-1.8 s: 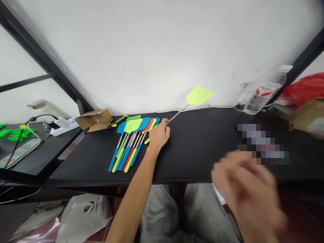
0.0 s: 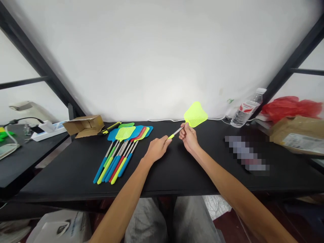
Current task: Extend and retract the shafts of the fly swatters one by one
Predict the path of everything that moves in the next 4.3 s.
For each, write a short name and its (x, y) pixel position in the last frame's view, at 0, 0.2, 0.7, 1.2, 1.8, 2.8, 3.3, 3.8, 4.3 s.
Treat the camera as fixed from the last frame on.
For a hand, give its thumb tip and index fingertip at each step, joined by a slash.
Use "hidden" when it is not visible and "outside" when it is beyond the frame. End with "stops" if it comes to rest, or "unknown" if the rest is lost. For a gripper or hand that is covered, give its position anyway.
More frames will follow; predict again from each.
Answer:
yellow-green fly swatter: (181, 128) (182, 127) (195, 122) (195, 132) stops
yellow-green fly swatter: (130, 151) (130, 151) (130, 151) (130, 151) (129, 152) (169, 133) (176, 134) (183, 131) (187, 128)
left hand: (170, 140)/(168, 145) (170, 139)/(167, 144) (169, 139)/(169, 140) (145, 135)/(145, 131) (142, 135)/(144, 133) (171, 136)/(171, 130) (175, 140)/(173, 139) (171, 139)/(171, 143) (165, 139)/(164, 139)
right hand: (186, 122)/(181, 127) (183, 124)/(179, 127) (191, 126)/(190, 130) (196, 135)/(196, 133) (191, 130)/(190, 128) (175, 130)/(176, 126) (179, 126)/(175, 128) (194, 118)/(192, 121) (197, 118)/(192, 120)

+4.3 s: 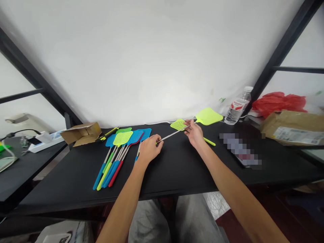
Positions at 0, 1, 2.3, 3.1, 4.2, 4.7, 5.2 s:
yellow-green fly swatter: (181, 130) (183, 130) (199, 120) (191, 126) (188, 122) (179, 127) (185, 127)
left hand: (162, 142)/(161, 141) (166, 141)/(165, 139) (162, 140)/(162, 139) (154, 141)/(154, 143) (165, 141)/(162, 140) (166, 139)/(165, 143) (166, 140)/(165, 146)
right hand: (191, 119)/(186, 121) (197, 117)/(193, 122) (197, 117)/(193, 122) (206, 115)/(199, 119) (189, 118)/(182, 121) (178, 125)/(173, 132) (198, 116)/(191, 118)

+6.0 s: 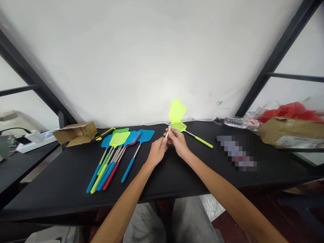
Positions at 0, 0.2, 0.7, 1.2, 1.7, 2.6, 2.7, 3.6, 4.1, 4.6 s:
yellow-green fly swatter: (169, 129) (173, 131) (182, 137) stops
blue fly swatter: (137, 151) (137, 151) (137, 149) (153, 143) (166, 138) stops
left hand: (167, 139)/(169, 146) (168, 142)/(170, 145) (145, 144)/(144, 140) (158, 139)/(160, 135) (165, 142)/(164, 142) (162, 140)/(162, 140) (162, 140)/(162, 143) (163, 141)/(163, 140) (163, 141)/(162, 141) (165, 142)/(163, 140)
right hand: (170, 131)/(167, 130) (173, 129)/(169, 130) (180, 136)/(180, 136) (162, 138)/(159, 141) (169, 131)/(167, 133) (167, 133)/(166, 135) (168, 133)/(167, 134) (169, 132)/(166, 134) (168, 134)/(169, 134) (169, 134)/(170, 133)

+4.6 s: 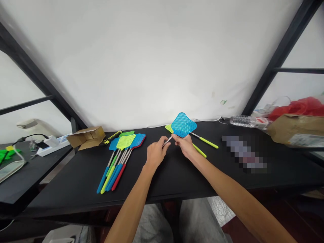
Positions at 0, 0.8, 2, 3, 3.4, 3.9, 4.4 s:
blue fly swatter: (170, 138) (171, 138) (176, 136) (183, 132) (185, 130) (190, 126) (196, 124)
right hand: (172, 135)/(174, 134) (174, 134)/(176, 134) (169, 138)/(167, 139) (192, 122)/(189, 127) (169, 138)/(167, 141) (181, 127)/(178, 132) (189, 124)/(187, 128)

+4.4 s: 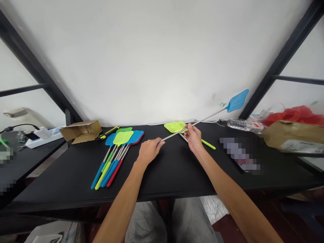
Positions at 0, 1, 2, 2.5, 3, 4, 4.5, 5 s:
blue fly swatter: (195, 124) (191, 123) (185, 129) (186, 131) (176, 129) (173, 134) (179, 134) (180, 139)
left hand: (164, 142)/(162, 144) (165, 141)/(164, 143) (167, 142)/(165, 145) (168, 144)/(165, 147) (167, 140)/(168, 145) (168, 138)/(169, 149) (158, 138)/(159, 139) (136, 143)/(134, 136)
right hand: (189, 123)/(186, 128) (184, 125)/(178, 126) (193, 121)/(185, 121) (193, 121)/(183, 124) (183, 124)/(176, 124) (175, 130)/(170, 131) (176, 134)/(175, 130) (180, 137)/(179, 135)

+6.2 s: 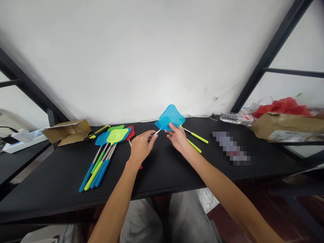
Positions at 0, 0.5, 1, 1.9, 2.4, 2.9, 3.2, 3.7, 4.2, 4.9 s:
blue fly swatter: (157, 134) (161, 136) (161, 134) (168, 130) (167, 130) (170, 129) (172, 128) (181, 124) (180, 122) (187, 118)
left hand: (157, 136)/(156, 132) (161, 139)/(161, 137) (160, 138)/(159, 136) (159, 139)/(159, 138) stops
right hand: (169, 124)/(169, 125) (163, 128)/(161, 129) (165, 128)/(163, 130) (172, 122)/(168, 125) (166, 125)/(164, 132) (168, 126)/(165, 131) (162, 130)/(160, 136) (184, 116)/(179, 124) (159, 134)/(159, 138) (177, 119)/(175, 125)

